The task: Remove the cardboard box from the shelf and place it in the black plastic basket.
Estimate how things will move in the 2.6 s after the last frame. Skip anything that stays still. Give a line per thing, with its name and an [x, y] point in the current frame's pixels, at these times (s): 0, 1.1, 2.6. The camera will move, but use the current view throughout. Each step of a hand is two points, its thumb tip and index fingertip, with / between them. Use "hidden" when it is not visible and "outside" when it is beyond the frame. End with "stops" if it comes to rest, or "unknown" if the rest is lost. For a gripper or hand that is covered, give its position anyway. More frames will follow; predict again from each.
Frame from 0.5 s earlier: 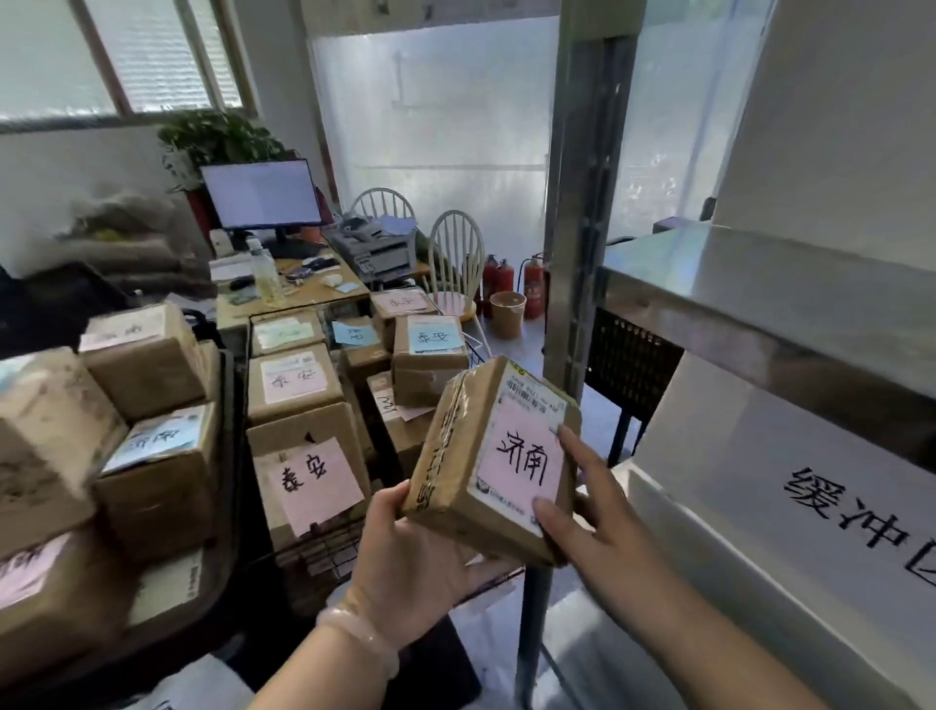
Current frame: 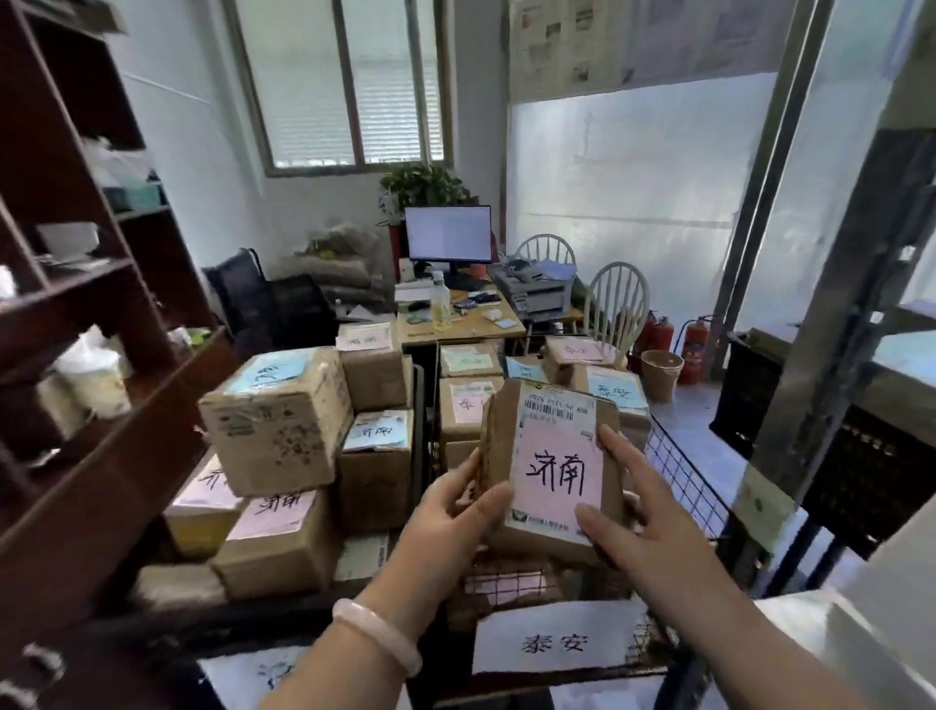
cardboard box with pink label: [551, 471] [90, 347] [148, 435]
left hand: [527, 489]/[497, 454] [52, 363]/[54, 339] [156, 436]/[112, 379]
right hand: [575, 507]/[602, 426] [116, 351]/[147, 270] [253, 442]/[278, 370]

